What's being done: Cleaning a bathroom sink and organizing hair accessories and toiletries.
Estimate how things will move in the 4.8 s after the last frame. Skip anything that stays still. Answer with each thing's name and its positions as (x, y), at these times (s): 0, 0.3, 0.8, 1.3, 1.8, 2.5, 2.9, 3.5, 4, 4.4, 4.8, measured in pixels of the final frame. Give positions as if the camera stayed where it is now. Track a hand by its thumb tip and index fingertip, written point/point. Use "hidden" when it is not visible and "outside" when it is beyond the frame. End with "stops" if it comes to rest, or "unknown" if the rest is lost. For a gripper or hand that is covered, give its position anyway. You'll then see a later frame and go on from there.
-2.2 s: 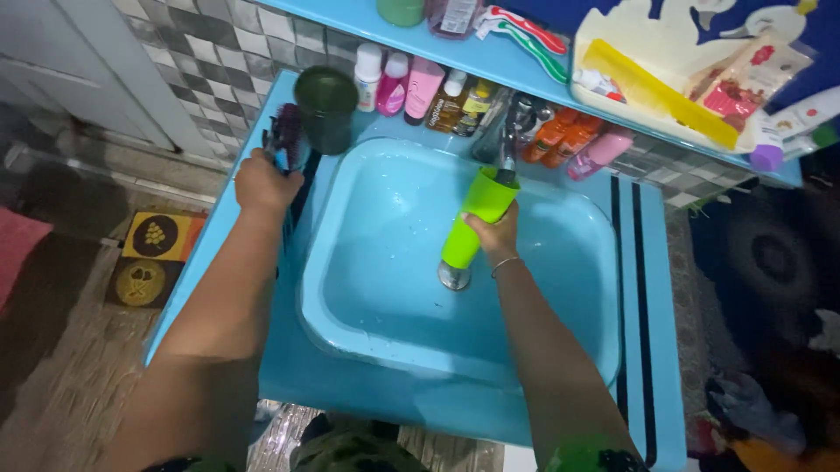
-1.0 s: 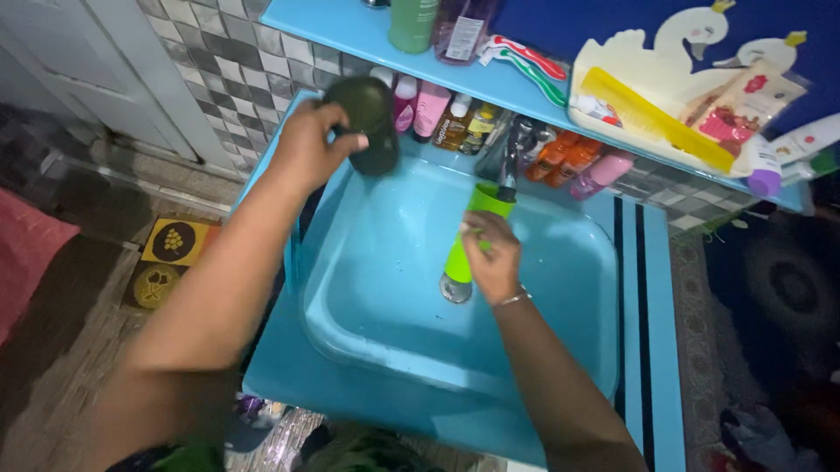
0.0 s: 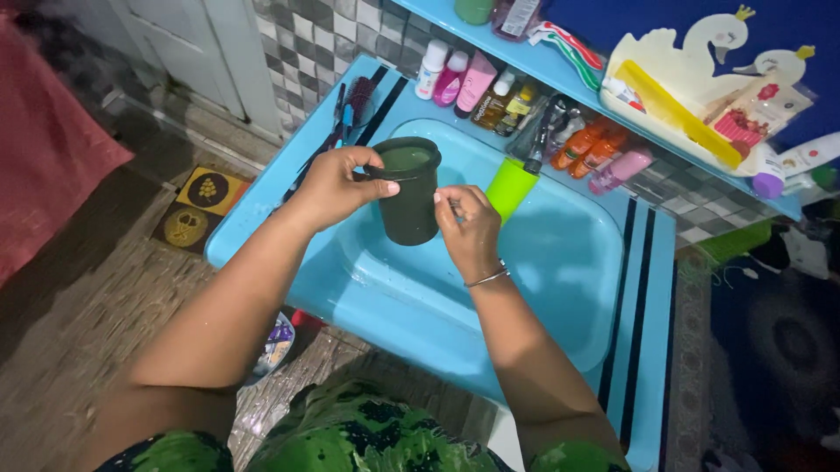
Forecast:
dark green plastic cup: (407, 191) (346, 190) (141, 249) (61, 285) (44, 284) (250, 202) (353, 214) (381, 200) (445, 202) (456, 203) (455, 183)
lime green tumbler: (508, 191) (508, 191) (508, 191) (508, 191) (508, 191) (508, 191) (490, 198) (517, 217) (508, 212) (512, 215) (529, 214)
left hand: (394, 189)/(381, 175) (325, 193)/(313, 185) (104, 266)/(82, 263) (30, 307)/(8, 312) (15, 311)/outside (259, 226)/(190, 158) (312, 191)/(339, 169) (358, 175)/(372, 166) (428, 178)/(444, 181) (445, 178)/(454, 188) (451, 162)/(417, 169)
right hand: (436, 197)/(439, 192) (386, 209)/(388, 210) (210, 276)/(198, 250) (157, 318)/(132, 304) (175, 316)/(171, 311) (323, 233)/(323, 202) (473, 199)/(538, 186) (499, 223)/(518, 204) (512, 247)/(532, 195) (520, 245)/(539, 197) (510, 237)/(547, 197)

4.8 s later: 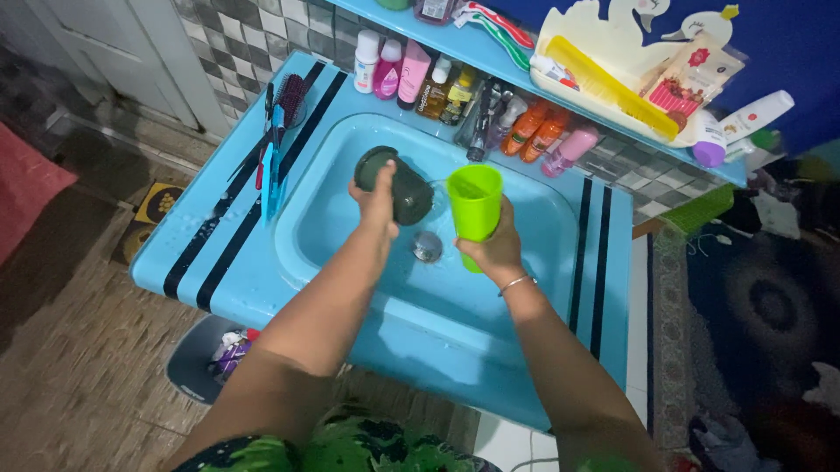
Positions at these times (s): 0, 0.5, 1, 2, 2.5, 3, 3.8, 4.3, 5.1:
dark green plastic cup: (398, 186) (371, 198) (383, 202) (380, 191) (361, 195) (376, 191) (397, 217) (401, 226) (385, 228)
lime green tumbler: (475, 212) (461, 204) (457, 198) (456, 189) (445, 193) (464, 223) (477, 225) (459, 205) (448, 197)
left hand: (388, 166)/(358, 174) (353, 171)/(342, 185) (366, 174)/(359, 190) (368, 163)/(348, 177) (335, 167)/(365, 180) (386, 217)/(352, 166) (374, 188)/(413, 200) (379, 192)/(417, 211) (363, 186)/(401, 208)
right hand: (456, 240)/(489, 194) (441, 212)/(469, 190) (448, 200)/(478, 176) (423, 220)/(424, 214) (430, 188)/(484, 175) (448, 235)/(477, 197) (458, 236)/(490, 194) (440, 201)/(467, 179) (439, 194)/(481, 172)

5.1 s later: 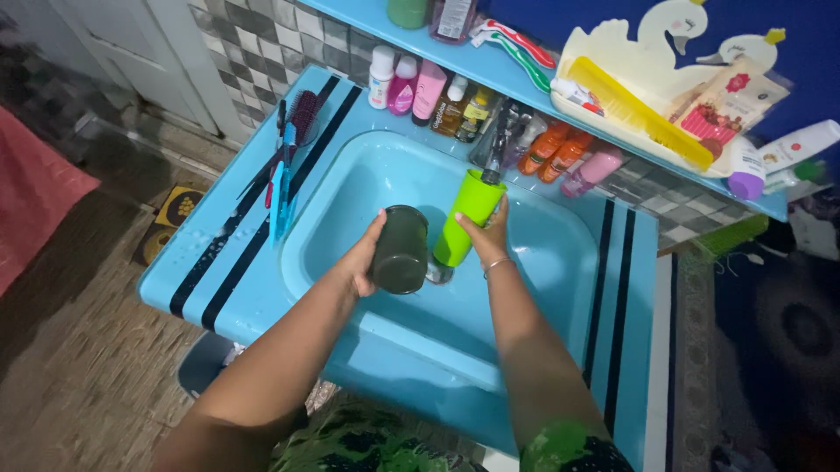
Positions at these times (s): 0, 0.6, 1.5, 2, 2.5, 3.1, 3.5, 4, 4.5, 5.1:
dark green plastic cup: (402, 249) (431, 244) (406, 243) (417, 251) (417, 251) (417, 251) (417, 251) (417, 251) (417, 251) (389, 254)
lime green tumbler: (467, 218) (481, 201) (481, 201) (488, 227) (545, 186) (544, 221) (487, 254) (470, 212) (462, 215) (449, 232)
bunch of purple hairbrush, scissors and blue toothbrush: (291, 136) (291, 136) (275, 76) (373, 126) (450, 182) (435, 124) (388, 140) (362, 156) (365, 161) (328, 110)
left hand: (380, 209)/(418, 231) (426, 218)/(403, 199) (284, 117)/(257, 79) (394, 164)/(390, 156) (462, 213)/(453, 207) (455, 153)/(440, 138) (402, 165)/(392, 149) (379, 185)/(367, 173) (384, 188)/(374, 177) (372, 158)/(366, 142)
right hand: (459, 216)/(503, 192) (426, 241)/(449, 199) (420, 217)/(451, 206) (471, 220)/(509, 207) (532, 232)/(559, 157) (512, 228)/(552, 166) (465, 243)/(497, 216) (453, 207)/(484, 189) (465, 213)/(505, 204) (380, 277)/(410, 219)

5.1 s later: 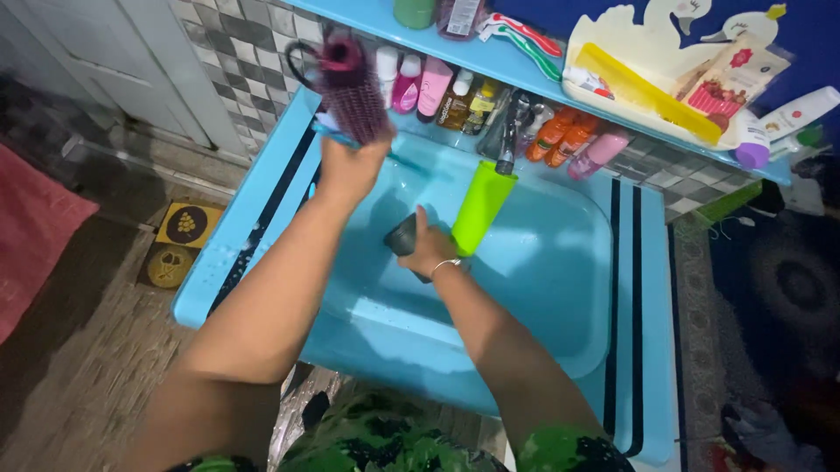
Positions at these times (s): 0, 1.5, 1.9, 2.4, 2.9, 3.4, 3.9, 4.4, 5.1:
dark green plastic cup: (407, 241) (436, 220) (437, 226) (470, 250) (531, 272) (528, 252) (540, 242) stops
lime green tumbler: (482, 208) (482, 208) (482, 208) (482, 208) (482, 208) (504, 199) (501, 198) (444, 189) (446, 199)
bunch of purple hairbrush, scissors and blue toothbrush: (349, 98) (464, 199) (474, 215) (502, 231) (572, 249) (569, 221) (585, 213) stops
slim blue eyebrow razor: (303, 205) (303, 205) (339, 195) (384, 184) (428, 173) (486, 151) (486, 154) (429, 141) (438, 150)
left hand: (394, 144)/(387, 128) (424, 254)/(424, 175) (370, 237)/(367, 152) (308, 227)/(298, 218) (410, 191)/(407, 179) (487, 180)/(476, 147) (476, 176)/(473, 156) (422, 163)/(414, 147) (429, 169)/(422, 157)
right hand: (402, 263)/(427, 204) (412, 252)/(456, 208) (417, 260)/(449, 213) (449, 276)/(496, 235) (507, 290)/(564, 253) (515, 257)/(562, 232) (526, 242)/(581, 232) (524, 241)/(576, 225) (523, 241)/(574, 226)

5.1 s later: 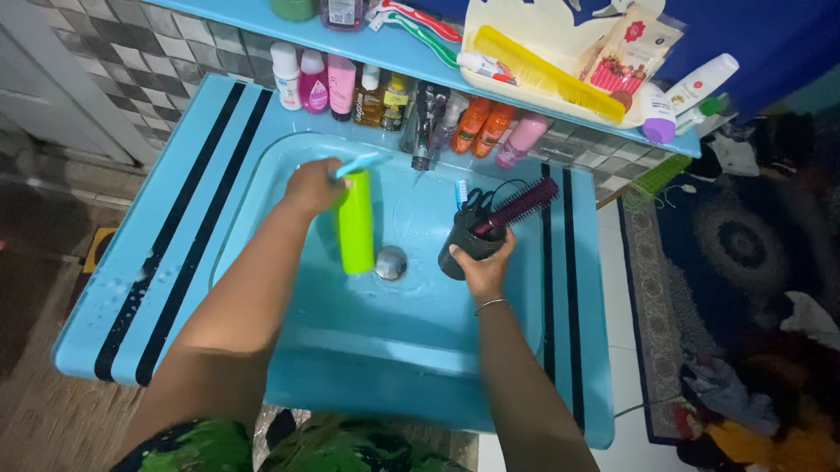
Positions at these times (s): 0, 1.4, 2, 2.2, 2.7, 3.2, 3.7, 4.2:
dark green plastic cup: (470, 245) (470, 241) (468, 240) (467, 242) (455, 241) (424, 239) (314, 240) (284, 240)
lime green tumbler: (354, 220) (172, 124) (185, 135) stops
bunch of purple hairbrush, scissors and blue toothbrush: (504, 210) (505, 205) (500, 203) (498, 204) (481, 203) (445, 202) (327, 201) (305, 206)
slim blue eyebrow razor: (357, 164) (202, 135) (409, 197) (419, 197) (413, 185) (425, 221) hidden hidden
yellow comb: (549, 73) (549, 73) (549, 73) (549, 73) (549, 73) (549, 73) (520, 45) (515, 7)
left hand: (350, 185)/(342, 174) (225, 145)/(210, 132) (409, 187)/(402, 189) (417, 181)/(408, 190) (411, 187)/(400, 179) (441, 273)/(386, 211) (341, 261)/(281, 221) (319, 260)/(260, 223)
right hand: (453, 247)/(502, 225) (451, 244)/(503, 222) (451, 242)/(502, 219) (449, 245)/(499, 222) (436, 251)/(483, 220) (410, 259)/(461, 213) (550, 70)/(557, 42) (542, 61)/(541, 48)

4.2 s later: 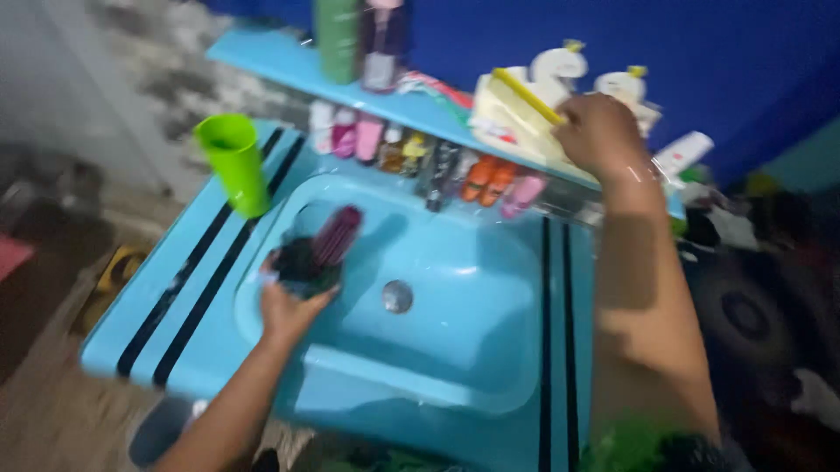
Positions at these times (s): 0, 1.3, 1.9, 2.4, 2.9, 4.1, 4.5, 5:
dark green plastic cup: (306, 269) (364, 221) (357, 247) (353, 258) (346, 264) (321, 276) stops
bunch of purple hairbrush, scissors and blue toothbrush: (329, 240) (371, 185) (365, 202) (366, 215) (360, 220) (336, 212) (337, 224) (332, 222)
yellow comb: (528, 97) (406, 277) (421, 237) (428, 278) (417, 327) (328, 244) (309, 249) (300, 245)
red and green toothbrushes: (437, 94) (437, 94) (437, 94) (437, 94) (437, 94) (422, 90) (421, 210) (426, 241)
left hand: (335, 290)/(287, 250) (385, 244)/(333, 209) (371, 260)/(324, 233) (364, 271)/(321, 242) (362, 276)/(321, 237) (344, 291)/(297, 254) (344, 290)/(301, 264) (341, 292)/(296, 262)
right hand: (548, 140)/(548, 130) (414, 230)/(408, 224) (449, 215)/(440, 213) (433, 244)/(433, 240) (434, 327)/(434, 323) (438, 105)/(443, 99) (424, 216)/(429, 209) (424, 235)/(420, 233)

